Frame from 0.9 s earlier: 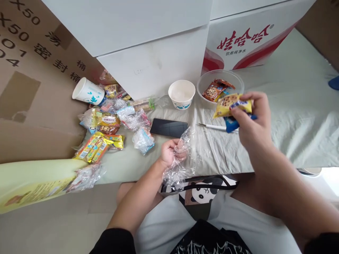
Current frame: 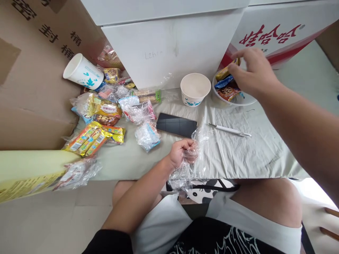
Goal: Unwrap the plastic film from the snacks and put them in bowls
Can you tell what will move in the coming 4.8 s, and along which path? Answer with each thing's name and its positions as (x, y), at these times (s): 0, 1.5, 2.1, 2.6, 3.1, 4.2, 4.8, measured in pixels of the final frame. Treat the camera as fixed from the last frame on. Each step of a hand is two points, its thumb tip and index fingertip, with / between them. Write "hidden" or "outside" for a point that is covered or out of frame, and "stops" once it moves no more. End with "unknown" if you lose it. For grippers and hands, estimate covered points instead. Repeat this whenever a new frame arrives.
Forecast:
clear plastic film: (190, 161) (209, 134) (199, 141) (186, 142) (194, 145) (204, 144) (202, 142)
left hand: (191, 151)/(187, 149) (173, 122)/(174, 129) (186, 130)/(183, 134) (172, 117)/(171, 126) (178, 122)/(176, 129) (185, 128)/(186, 138) (173, 122)/(178, 140)
right hand: (227, 70)/(229, 60) (222, 125)/(215, 124) (221, 122)/(216, 128) (211, 133)/(210, 136) (210, 141)/(202, 141) (236, 124)/(232, 130) (230, 124)/(236, 125)

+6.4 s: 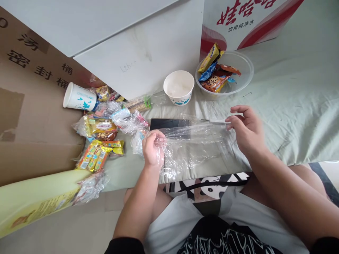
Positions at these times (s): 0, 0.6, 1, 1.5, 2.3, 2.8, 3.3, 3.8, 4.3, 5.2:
clear plastic film: (191, 145) (182, 141) (184, 141) (192, 149) (200, 179) (201, 168) (211, 176) (210, 168) (201, 146) (191, 155)
left hand: (156, 133)/(161, 138) (145, 135)/(156, 137) (141, 136)/(152, 138) (168, 141)/(175, 152) (170, 142)/(174, 156) (172, 141)/(179, 148) (193, 155)/(194, 156) (194, 151)/(193, 157) (176, 151)/(191, 128) (176, 139)/(176, 151)
right hand: (227, 117)/(229, 112) (211, 129)/(212, 120) (227, 117)/(227, 118) (235, 118)/(232, 117) (205, 150)/(199, 143) (203, 152)/(201, 151) (202, 150)/(200, 149) (202, 164)/(195, 153) (201, 141)/(206, 145) (203, 144)/(209, 149)

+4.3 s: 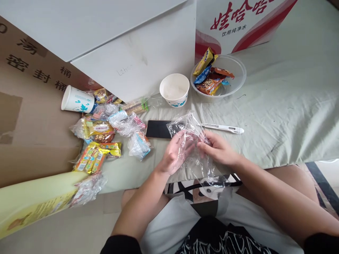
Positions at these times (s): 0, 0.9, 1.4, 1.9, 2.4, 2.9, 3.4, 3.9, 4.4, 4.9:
clear plastic film: (195, 148) (186, 156) (185, 153) (197, 130) (171, 84) hidden hidden hidden hidden hidden
light blue and orange snack packets: (139, 145) (139, 145) (139, 145) (139, 145) (139, 145) (139, 145) (130, 154) (194, 146) (185, 131) (183, 150)
clear plastic film: (138, 146) (138, 146) (138, 146) (138, 146) (138, 146) (138, 146) (130, 154) (193, 144) (185, 131) (183, 150)
white utility knife: (222, 128) (222, 128) (222, 128) (222, 128) (222, 128) (222, 128) (212, 124) (210, 136) (210, 135) (200, 147)
left hand: (169, 153)/(186, 130) (171, 141)/(171, 153) (180, 145)/(181, 144) unknown
right hand: (195, 143)/(200, 146) (197, 146)/(203, 151) (195, 151)/(196, 147) (212, 131)/(215, 127) (238, 116)/(230, 114) (223, 126)/(219, 124) (220, 132)/(218, 128) (201, 160)/(201, 146) (210, 144)/(200, 145) (201, 149)/(193, 148)

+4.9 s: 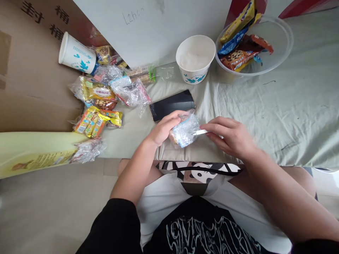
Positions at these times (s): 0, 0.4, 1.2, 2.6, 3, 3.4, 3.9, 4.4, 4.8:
light blue and orange snack packets: (185, 131) (173, 133) (193, 133) (194, 119) (191, 121) (201, 131) (314, 85) (259, 46) (253, 61)
clear plastic film: (185, 131) (173, 133) (175, 129) (182, 148) (177, 148) (176, 161) (172, 136) (165, 135) (159, 137)
white utility knife: (203, 131) (230, 108) (247, 111) stops
left hand: (183, 119)/(189, 114) (163, 127)/(176, 116) (164, 112)/(164, 112) (183, 132)/(180, 128) (175, 125)/(169, 124) (181, 121)/(173, 126) (153, 108)/(147, 117) (144, 120)/(142, 119) (145, 107)/(143, 125)
right hand: (205, 132)/(198, 130) (229, 112)/(226, 104) (202, 133)/(195, 129) (200, 133)/(194, 120) (198, 132)/(193, 115) (193, 141)/(195, 123) (273, 99)/(268, 88) (242, 63)/(238, 45) (231, 68)/(231, 53)

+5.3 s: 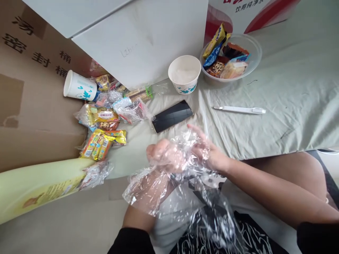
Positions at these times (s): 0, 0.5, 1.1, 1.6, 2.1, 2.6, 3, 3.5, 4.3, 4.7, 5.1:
clear plastic film: (183, 180) (192, 130) (185, 133) (191, 132) (195, 131) (193, 131) (192, 135) (203, 137) (199, 154) (200, 119) (222, 141)
left hand: (155, 132)/(161, 149) (178, 122)/(173, 125) (150, 114)/(154, 125) (153, 114)/(155, 128) (154, 116)/(155, 131) (143, 117)/(150, 128) (136, 120)/(150, 128) (146, 120)/(151, 121) (146, 118)/(150, 128) (169, 133)/(197, 117) (212, 162)/(206, 119)
right hand: (189, 148)/(186, 123) (205, 128)/(212, 99) (208, 124)/(211, 96) (217, 109)/(218, 95) (234, 97)/(231, 94) (231, 104)/(229, 100) (226, 107)/(225, 110) (258, 99)/(234, 120) (201, 139)/(210, 143) (204, 121)/(206, 124) (203, 123)/(205, 125)

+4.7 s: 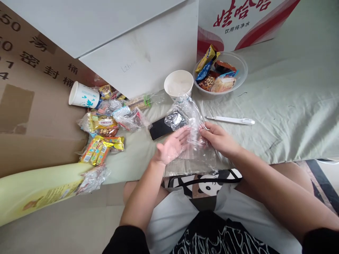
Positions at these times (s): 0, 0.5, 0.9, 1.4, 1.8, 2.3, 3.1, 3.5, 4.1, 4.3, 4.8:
clear plastic film: (191, 131) (212, 151) (195, 156) (187, 152) (192, 155) (181, 151) (187, 160) (187, 154) (187, 147) (183, 144) (186, 143)
left hand: (160, 144)/(189, 127) (202, 172)/(198, 130) (189, 147)/(195, 140) (185, 142)/(185, 136) (177, 143)/(178, 144) (168, 139)/(175, 138) (167, 134)/(172, 131) (183, 144)/(180, 145) (183, 142)/(183, 145) (177, 137)/(177, 140) (178, 139)/(180, 142)
right hand: (195, 131)/(198, 134) (195, 133)/(197, 135) (193, 136)/(195, 136) (194, 135)/(194, 136) (200, 131)/(198, 137) (195, 136)/(197, 138) (199, 142)/(197, 141) (194, 139)/(194, 131) (193, 139)/(192, 133) (193, 136)/(192, 130) (191, 146)/(192, 143)

